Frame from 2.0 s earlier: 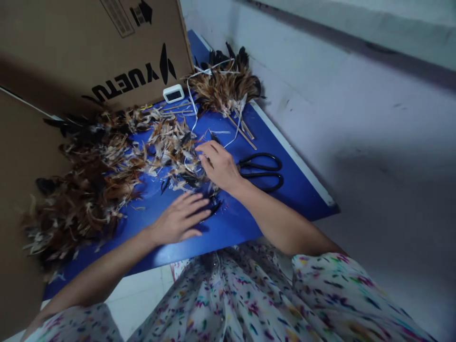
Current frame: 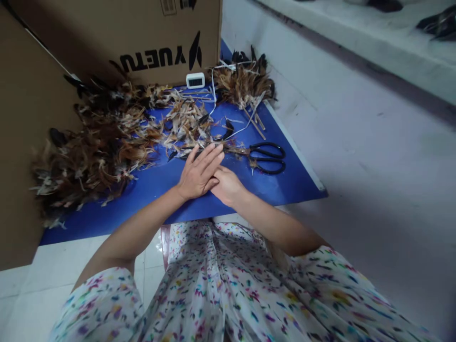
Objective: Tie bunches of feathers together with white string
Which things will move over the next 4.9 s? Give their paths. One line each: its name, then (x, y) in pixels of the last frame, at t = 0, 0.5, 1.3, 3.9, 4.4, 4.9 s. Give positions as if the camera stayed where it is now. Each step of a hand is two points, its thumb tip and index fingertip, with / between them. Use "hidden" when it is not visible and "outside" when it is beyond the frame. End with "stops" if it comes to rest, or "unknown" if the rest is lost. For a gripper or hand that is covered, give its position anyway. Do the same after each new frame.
left hand: (223, 180)/(226, 158) (171, 143)/(174, 145) (180, 152)/(187, 153) unknown
right hand: (204, 166)/(199, 167) (210, 154)/(207, 146) (183, 113)/(186, 112) (218, 124)/(215, 129) (216, 140)/(210, 142) (208, 151)/(207, 154)

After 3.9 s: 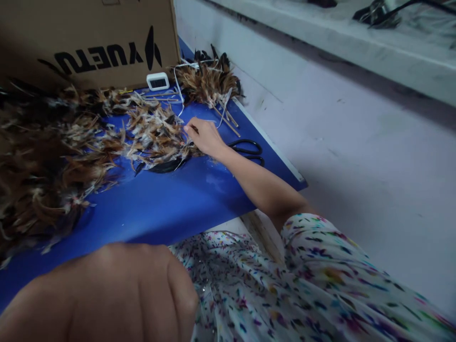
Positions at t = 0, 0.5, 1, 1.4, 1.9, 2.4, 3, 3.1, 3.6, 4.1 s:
right hand: (187, 127)/(185, 133) (187, 145)/(181, 148) (181, 158)/(181, 161) (178, 155)/(176, 159) (181, 147)/(179, 150) (173, 158)/(178, 158) (187, 143)/(185, 143) (186, 145)/(183, 145) (184, 143)/(183, 146) (181, 134)/(181, 138)

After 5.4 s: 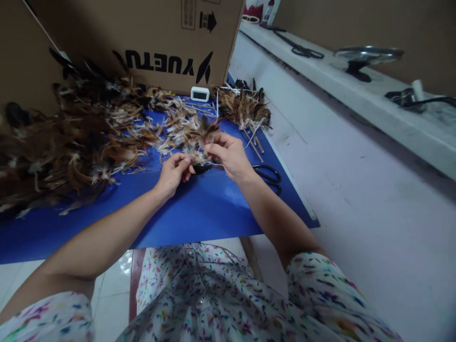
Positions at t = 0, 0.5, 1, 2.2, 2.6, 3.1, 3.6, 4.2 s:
short piece of white string: hidden hidden hidden (209, 161) (212, 156) (214, 151) (210, 188) (210, 188)
fluffy brown feather: (207, 133) (119, 151) hidden hidden hidden hidden hidden hidden
left hand: (194, 158)/(190, 162) (192, 158)/(190, 161) (190, 154)/(188, 160) (186, 154)/(183, 156) stops
right hand: (203, 147)/(208, 145) (127, 163)/(127, 154) (177, 155)/(171, 155) (218, 160)/(213, 162) (218, 160)/(216, 165) (216, 153)/(217, 153) (218, 158)/(212, 159) (203, 158)/(200, 160)

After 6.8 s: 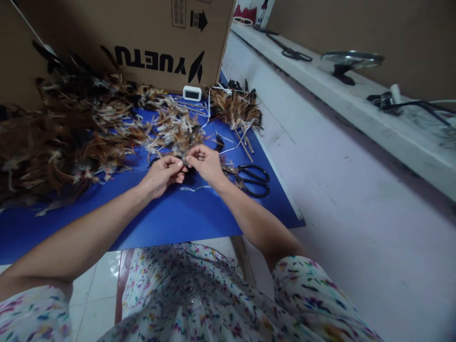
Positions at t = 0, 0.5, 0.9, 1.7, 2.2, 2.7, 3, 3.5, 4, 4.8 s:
small bunch of brown and black feathers: (183, 150) (182, 150) (181, 151) (182, 144) (182, 142) (188, 144) (191, 146) stops
right hand: (186, 157)/(189, 156) (185, 158)/(188, 157) (187, 156)/(190, 152) (183, 164)/(184, 162) (185, 158)/(190, 160) (183, 158)/(188, 161) (183, 160)/(188, 164) (183, 160)/(187, 163) (183, 161)/(185, 160) (181, 160)/(185, 167)

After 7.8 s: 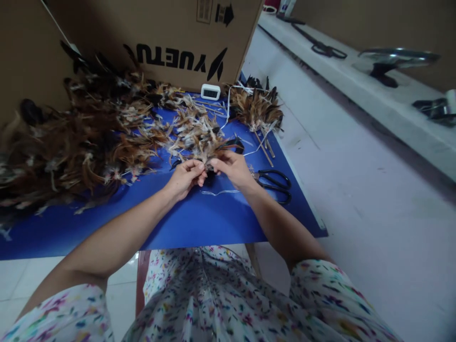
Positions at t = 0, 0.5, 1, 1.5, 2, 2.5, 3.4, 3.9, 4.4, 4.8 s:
small bunch of brown and black feathers: (214, 151) (223, 162) (222, 159) (206, 140) (205, 139) (212, 149) (217, 151) (218, 152) (217, 153) (216, 148)
left hand: (209, 165)/(204, 170) (205, 172)/(205, 178) (206, 171)/(205, 177) (200, 160)/(196, 164) (204, 160)/(194, 163) (206, 161)/(199, 165) (211, 167)/(201, 168) (210, 166)/(202, 169) stops
right hand: (210, 159)/(213, 163) (170, 131)/(177, 135) (170, 122)/(175, 127) (213, 117)/(221, 125) (217, 162)/(223, 164) (212, 172)/(217, 171) (224, 146)/(228, 147) (215, 155)/(219, 154) (208, 162)/(210, 164) (212, 159)/(211, 159)

